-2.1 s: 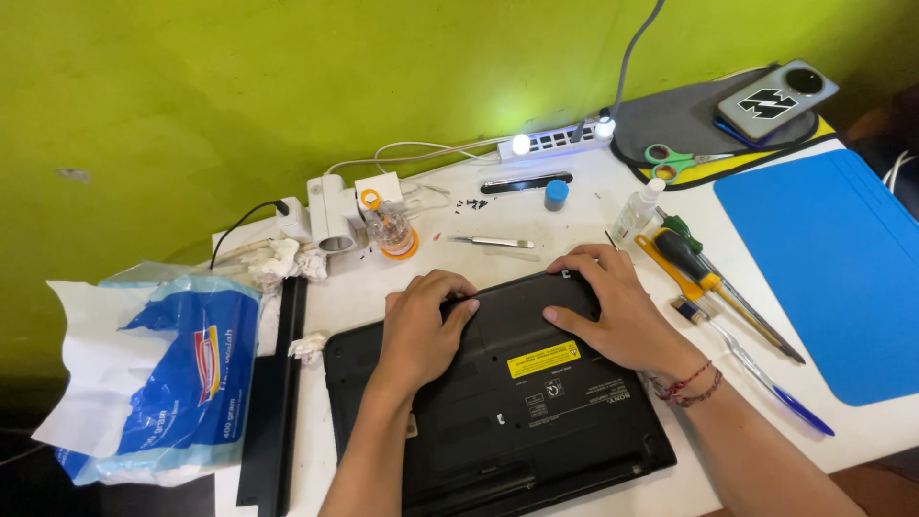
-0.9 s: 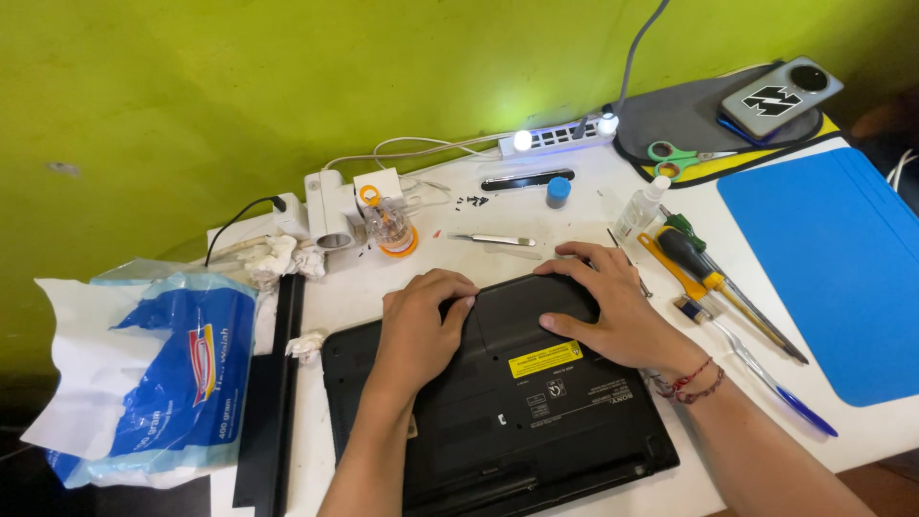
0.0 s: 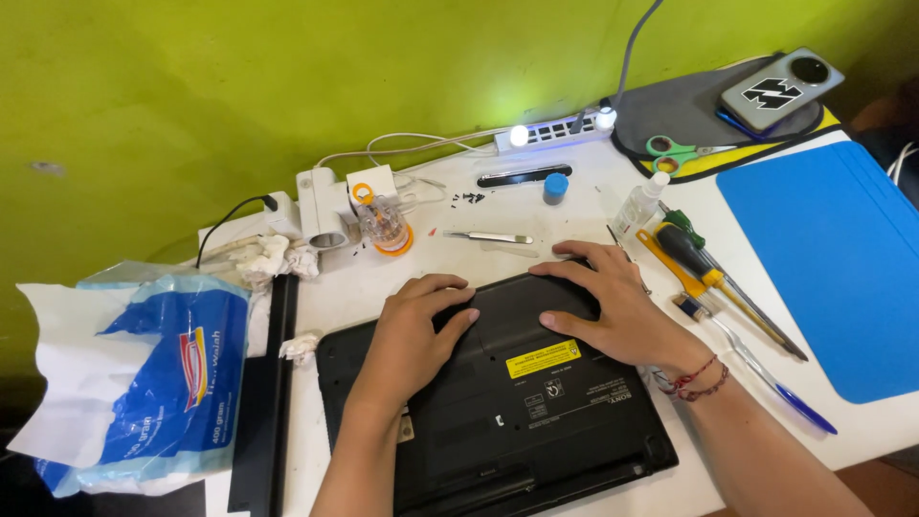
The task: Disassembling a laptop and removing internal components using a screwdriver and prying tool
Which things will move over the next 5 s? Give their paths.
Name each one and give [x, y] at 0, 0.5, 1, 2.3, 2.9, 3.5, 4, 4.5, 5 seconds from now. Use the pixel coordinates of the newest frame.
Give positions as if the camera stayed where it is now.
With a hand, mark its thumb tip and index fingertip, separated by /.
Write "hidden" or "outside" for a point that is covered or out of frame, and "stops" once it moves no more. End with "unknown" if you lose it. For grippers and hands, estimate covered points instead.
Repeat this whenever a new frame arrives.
small precision screwdriver: [629, 260] [629, 260] [629, 260] [629, 260] [629, 260] [622, 255] [589, 273] [436, 255] [429, 243]
left hand: [471, 309]/[474, 291] [483, 331]/[477, 300] [482, 329]/[473, 301] [486, 322]/[485, 284] [488, 324]/[467, 268] [481, 329]/[470, 285] [468, 331]/[471, 296] stops
right hand: [539, 319]/[533, 272] [543, 316]/[530, 271] [542, 321]/[530, 273] [544, 312]/[528, 275] [547, 317]/[554, 244] [624, 268]/[635, 268] [610, 267]/[612, 265] [521, 224]/[511, 240] [488, 252]/[486, 254]

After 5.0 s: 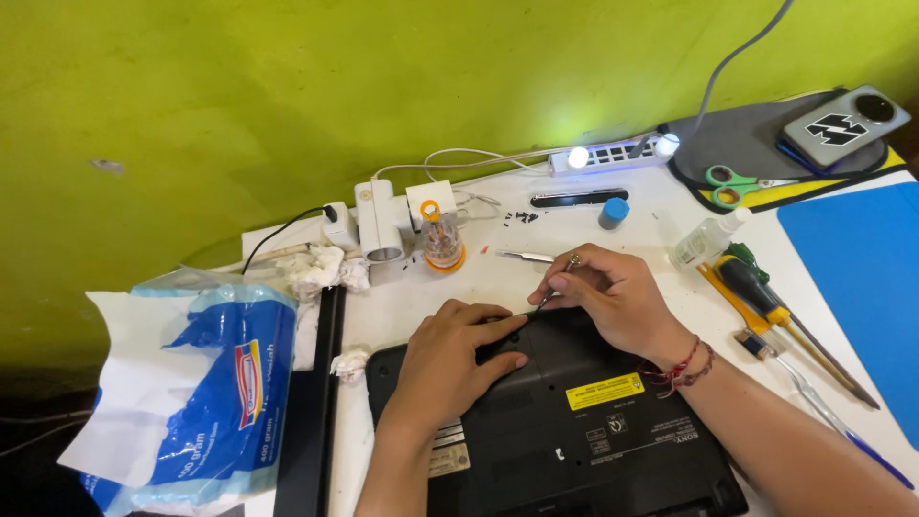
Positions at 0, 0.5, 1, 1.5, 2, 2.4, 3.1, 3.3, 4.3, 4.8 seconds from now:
small precision screwdriver: [556, 284] [551, 289] [542, 300] [532, 309] [533, 309] [535, 307] [533, 309] [533, 308] [534, 310] [552, 302]
right hand: [551, 277]/[547, 279] [541, 292]/[538, 293] [536, 310]/[533, 275] [535, 305]/[526, 295] [539, 303]/[525, 289] [540, 304]/[524, 288] [540, 304]/[527, 293] [541, 299]/[524, 289] [539, 299]/[530, 289] [545, 296]/[546, 280]

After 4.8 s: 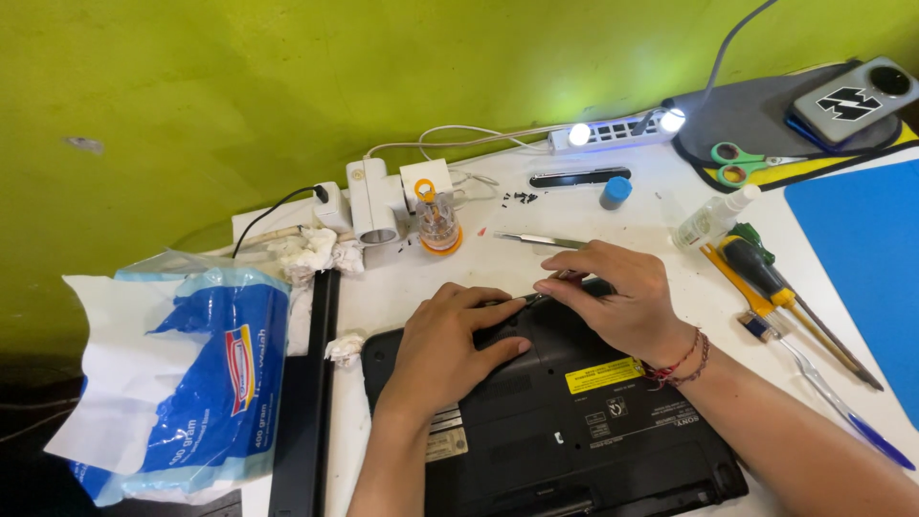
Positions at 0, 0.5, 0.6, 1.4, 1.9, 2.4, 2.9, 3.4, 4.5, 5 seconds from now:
small precision screwdriver: [551, 283] [556, 266] [572, 252] [583, 222] [561, 205] [545, 209] [546, 217] [553, 226] stops
tiny black screw: hidden hidden hidden hidden hidden [505, 207] [509, 234] [521, 250] stops
left hand: [525, 343]/[521, 304] [523, 340]/[518, 301] [524, 337]/[515, 297] [520, 277]/[511, 270] [505, 253]/[504, 256] [507, 254]/[503, 259] [513, 247]/[488, 224] [504, 266]/[503, 251] [516, 260]/[521, 251] [515, 261]/[515, 255]
right hand: [545, 277]/[546, 260] [559, 259]/[559, 225] [587, 240]/[589, 198] [593, 212]/[605, 204] [570, 203]/[582, 197] [555, 215]/[552, 201] [577, 198]/[569, 201] [573, 200]/[570, 209] [569, 203]/[565, 212] [566, 207]/[564, 213]

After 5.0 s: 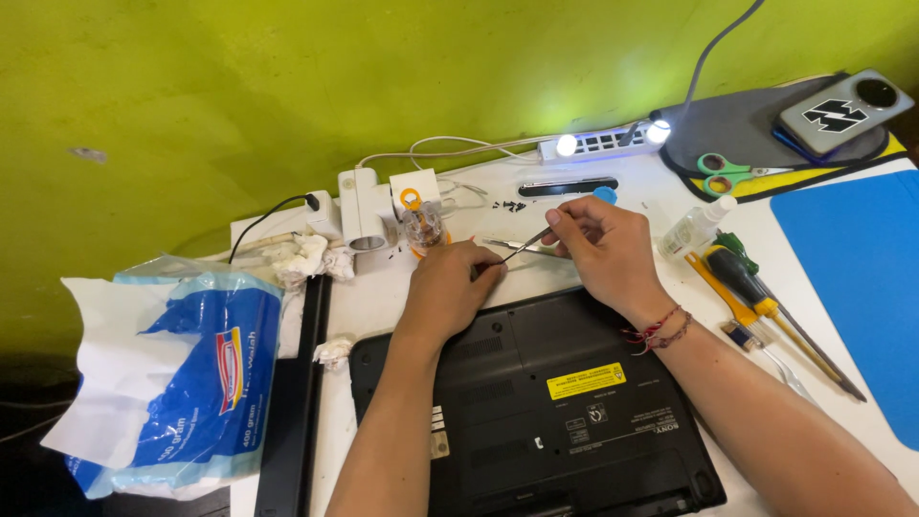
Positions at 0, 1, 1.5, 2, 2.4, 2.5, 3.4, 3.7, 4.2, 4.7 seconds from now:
small precision screwdriver: [534, 238] [525, 247] [520, 253] [576, 223] [679, 261] [680, 264] [662, 271] [657, 268] [637, 266] [635, 270]
tiny black screw: [503, 261] [499, 263] [498, 272] [540, 247] [636, 279] [638, 280] [637, 284] hidden hidden hidden
left hand: [502, 269]/[503, 263] [497, 273]/[498, 267] [505, 285]/[501, 264] stops
right hand: [550, 216]/[549, 223] [538, 232]/[535, 217] [536, 239]/[526, 212] [607, 203]/[596, 188] [720, 240]/[701, 236] [725, 247]/[704, 244] [682, 256]/[667, 249] [678, 256]/[664, 241] [625, 265]/[632, 246] [633, 261]/[653, 246]

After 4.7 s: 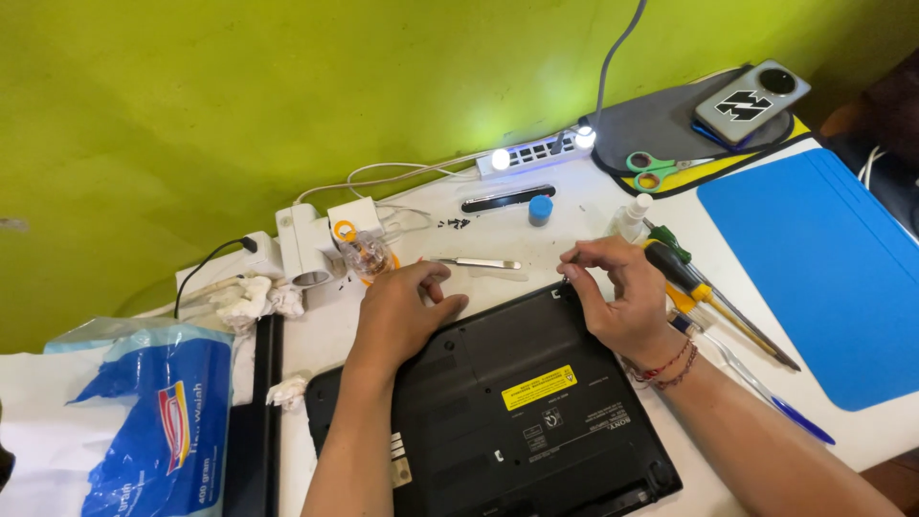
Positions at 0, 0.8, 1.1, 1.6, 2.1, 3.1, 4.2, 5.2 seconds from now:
left hand: [461, 303]/[447, 279] [460, 297]/[447, 278] [536, 339]/[522, 289] [555, 354]/[551, 297] [544, 351]/[546, 305] [536, 350]/[542, 307] [532, 352]/[543, 307] [525, 334]/[535, 300]

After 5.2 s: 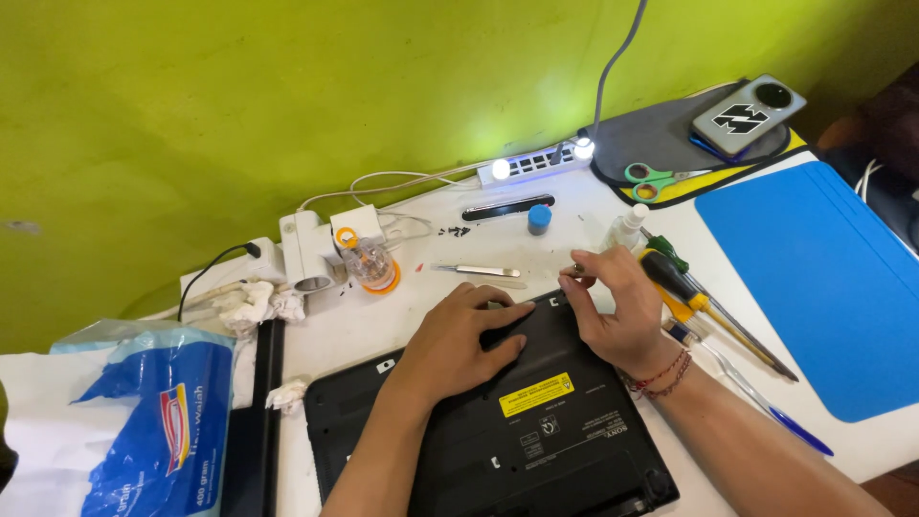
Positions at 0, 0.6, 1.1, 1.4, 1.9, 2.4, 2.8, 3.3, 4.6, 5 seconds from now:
small precision screwdriver: [572, 271] [572, 273] [551, 283] [498, 223] [480, 215] [477, 220] [478, 221] [477, 222] [475, 254] [475, 254]
tiny black screw: hidden hidden hidden hidden hidden hidden hidden [455, 237] [461, 283] [460, 284]
left hand: [522, 340]/[533, 307] [515, 320]/[513, 291] [501, 323]/[484, 289] [488, 304]/[464, 277] [481, 301]/[462, 278] [480, 302]/[461, 281] [480, 303]/[463, 282] [481, 302]/[464, 281] [463, 286]/[466, 279] [464, 287]/[463, 280]
right hand: [559, 274]/[573, 253] [569, 265]/[573, 252] [556, 278]/[566, 257] [507, 217]/[507, 210] [488, 211]/[481, 206] [488, 217]/[479, 213] [489, 215]/[483, 211] [488, 217]/[481, 214] [485, 221]/[479, 226] [485, 221]/[479, 227]

